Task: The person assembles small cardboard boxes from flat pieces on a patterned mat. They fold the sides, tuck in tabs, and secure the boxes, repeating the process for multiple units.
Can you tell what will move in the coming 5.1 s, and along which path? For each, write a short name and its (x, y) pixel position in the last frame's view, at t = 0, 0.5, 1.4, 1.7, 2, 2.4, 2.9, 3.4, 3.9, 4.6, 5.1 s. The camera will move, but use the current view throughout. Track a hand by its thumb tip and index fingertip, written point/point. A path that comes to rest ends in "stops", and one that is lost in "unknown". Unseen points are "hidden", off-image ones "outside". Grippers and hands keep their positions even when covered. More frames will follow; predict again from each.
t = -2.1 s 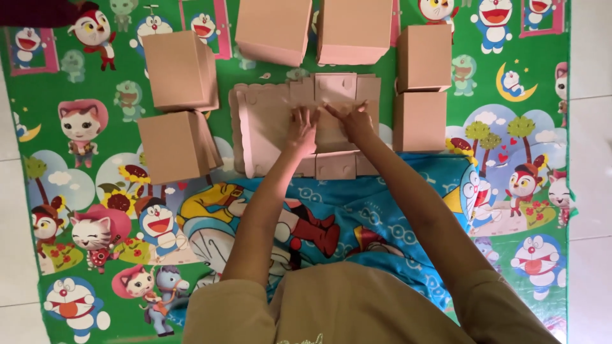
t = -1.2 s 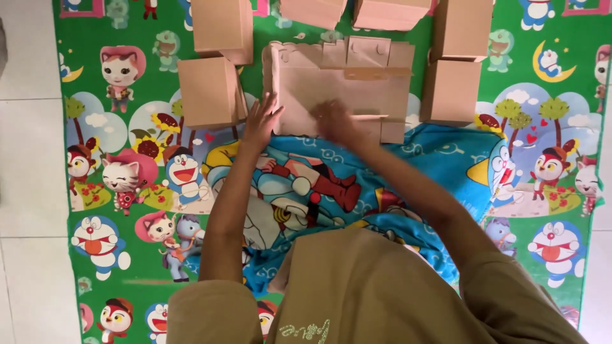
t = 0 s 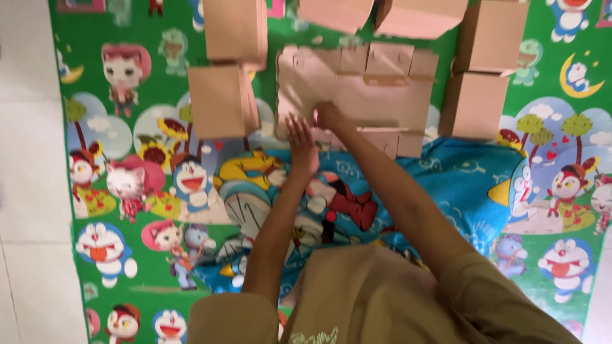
brown cardboard folding box: (356, 99) (348, 92) (355, 112) (355, 100) (354, 96) (352, 101) (353, 97) (354, 99) (432, 129) (399, 159) (420, 142)
left hand: (307, 131)/(304, 114) (304, 136)/(307, 113) (300, 101)/(297, 56) (305, 104)/(301, 76) (313, 115)/(299, 77) (312, 119)/(299, 82) (327, 101)/(326, 70) (427, 136)/(426, 133) (428, 159)/(421, 151) (418, 186)/(409, 174) (451, 203)/(432, 184)
right hand: (313, 120)/(316, 115) (311, 121)/(310, 117) (327, 103)/(312, 61) (316, 88)/(312, 77) (312, 88)/(304, 75) (298, 100)/(296, 79) (348, 134)/(353, 127) (398, 149)/(402, 152) (454, 169)/(462, 172) (441, 194)/(449, 189) (448, 187)/(463, 193)

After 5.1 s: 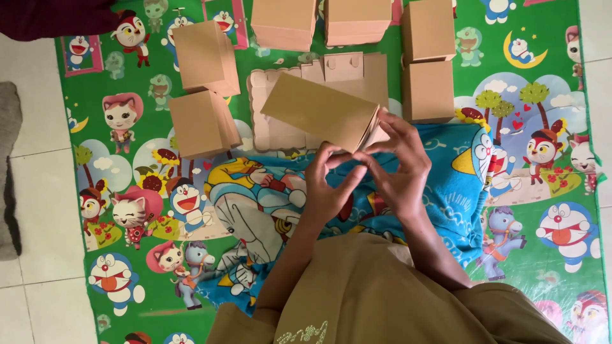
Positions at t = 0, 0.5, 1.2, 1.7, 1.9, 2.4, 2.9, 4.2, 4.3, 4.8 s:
brown cardboard folding box: (325, 115) (346, 75) (312, 105) (314, 105) (311, 104) (313, 106) (313, 104) (311, 119) stops
left hand: (365, 164)/(350, 151) (348, 143)/(355, 143) (356, 148)/(349, 154) (339, 149)/(336, 156) (345, 150)/(341, 152) (352, 152)/(343, 147) (347, 152)/(346, 145) (337, 131)/(336, 130) (339, 132)/(335, 130) (342, 135)/(338, 128)
right hand: (355, 149)/(367, 151) (358, 157)/(358, 152) (346, 134)/(350, 130) (365, 136)/(364, 134) (353, 143)/(357, 145) (352, 146)/(354, 147) (350, 150)/(352, 149) (347, 133)/(347, 132) (347, 134)/(347, 133) (346, 137)/(346, 139)

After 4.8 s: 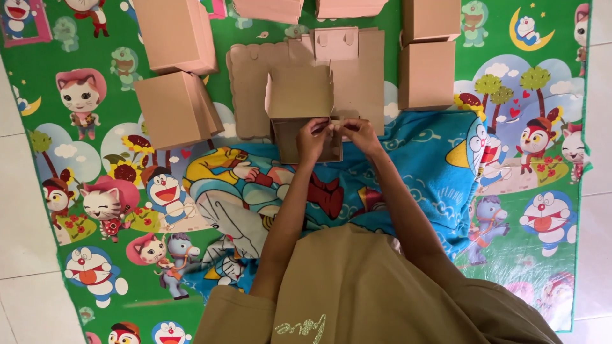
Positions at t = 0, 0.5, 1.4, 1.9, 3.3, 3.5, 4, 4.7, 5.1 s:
brown cardboard folding box: (303, 113) (305, 112) (316, 99) (317, 111) (311, 78) (332, 66) (314, 91) stops
left hand: (334, 126)/(329, 118) (331, 123)/(327, 119) (327, 101)/(322, 105) (334, 105)/(330, 100) (351, 110)/(352, 111) (340, 113)/(336, 122) (327, 150)/(325, 138) (331, 146)/(325, 140) (327, 142)/(323, 135)
right hand: (338, 130)/(337, 131) (335, 130)/(336, 128) (354, 85)/(360, 84) (354, 98)/(353, 97) (345, 114)/(356, 117) (370, 113)/(370, 109) (345, 137)/(350, 129) (339, 141)/(340, 140) (333, 143)/(338, 139)

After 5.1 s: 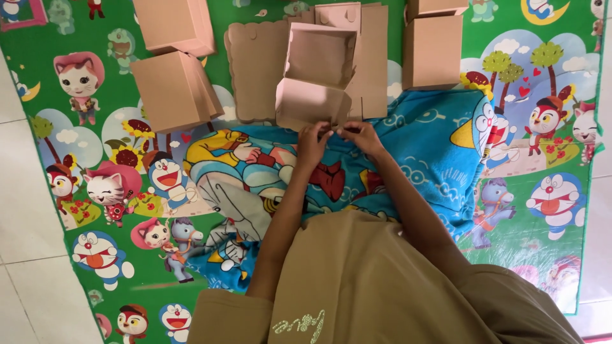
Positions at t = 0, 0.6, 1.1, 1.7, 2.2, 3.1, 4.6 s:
brown cardboard folding box: (317, 78) (313, 78) (313, 81) (315, 85) (306, 94) (304, 96) (311, 80)
left hand: (332, 130)/(328, 123) (334, 128)/(329, 119) (337, 128)/(329, 124) (344, 127)/(335, 123) (336, 104)/(335, 104) (334, 104)/(331, 94) (269, 132)/(251, 124)
right hand: (338, 132)/(343, 128) (340, 131)/(342, 127) (334, 132)/(336, 127) (349, 78)/(353, 71) (358, 81)/(359, 78) (336, 98)/(338, 102) (314, 119)/(318, 121)

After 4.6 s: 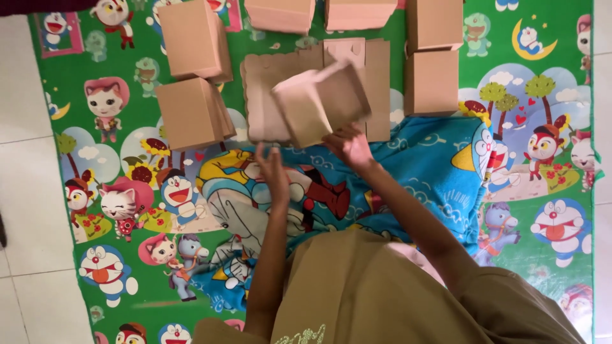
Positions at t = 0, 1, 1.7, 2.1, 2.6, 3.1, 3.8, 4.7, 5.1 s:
brown cardboard folding box: (320, 102) (328, 87) (326, 108) (327, 109) (328, 129) (387, 108) (457, 11) (447, 3) (447, 3)
stack of brown cardboard boxes: (279, 14) (279, 14) (279, 14) (279, 14) (279, 14) (279, 14) (279, 14) outside outside
stack of brown cardboard boxes: (361, 13) (361, 13) (361, 13) (361, 13) (361, 13) (361, 13) (361, 13) outside outside
left hand: (279, 149)/(262, 142) (299, 88)/(292, 63) (285, 133)/(293, 105) (312, 124)/(300, 117) (312, 128)/(299, 128) (329, 140)/(332, 132) (313, 145)/(293, 131) outside (274, 6)/(266, 27)
right hand: (322, 139)/(326, 140) (361, 68)/(366, 56) (372, 104)/(362, 96) (354, 118)/(358, 109) (358, 137)/(361, 124) (435, 115)/(430, 92) (483, 29)/(482, 32) outside outside

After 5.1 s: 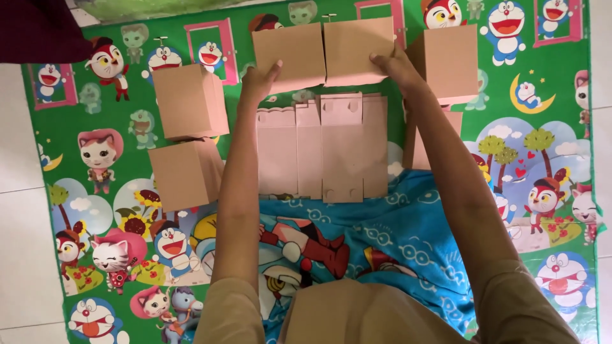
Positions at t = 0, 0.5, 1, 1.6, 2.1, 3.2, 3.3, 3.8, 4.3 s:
stack of brown cardboard boxes: (290, 57) (293, 58) (293, 71) stops
stack of brown cardboard boxes: (359, 51) (367, 53) (360, 75) stops
stack of brown cardboard boxes: (185, 174) (185, 174) (185, 174) (185, 174) (193, 170) (200, 159) (203, 164) stops
left hand: (280, 63)/(271, 79) (266, 62)/(261, 76) (276, 183)/(246, 175) (211, 187)/(197, 180) (184, 151)/(163, 150) (181, 147)/(160, 149) (203, 161)/(177, 154) (354, 192)/(348, 172) (359, 216)/(349, 189)
right hand: (375, 58)/(381, 46) (371, 74)/(403, 45) (364, 185)/(393, 167) (383, 173)/(394, 173) (384, 178)/(394, 171) (379, 176)/(389, 170) (375, 178)/(380, 170) (352, 169)/(350, 146) (352, 154)/(364, 133)

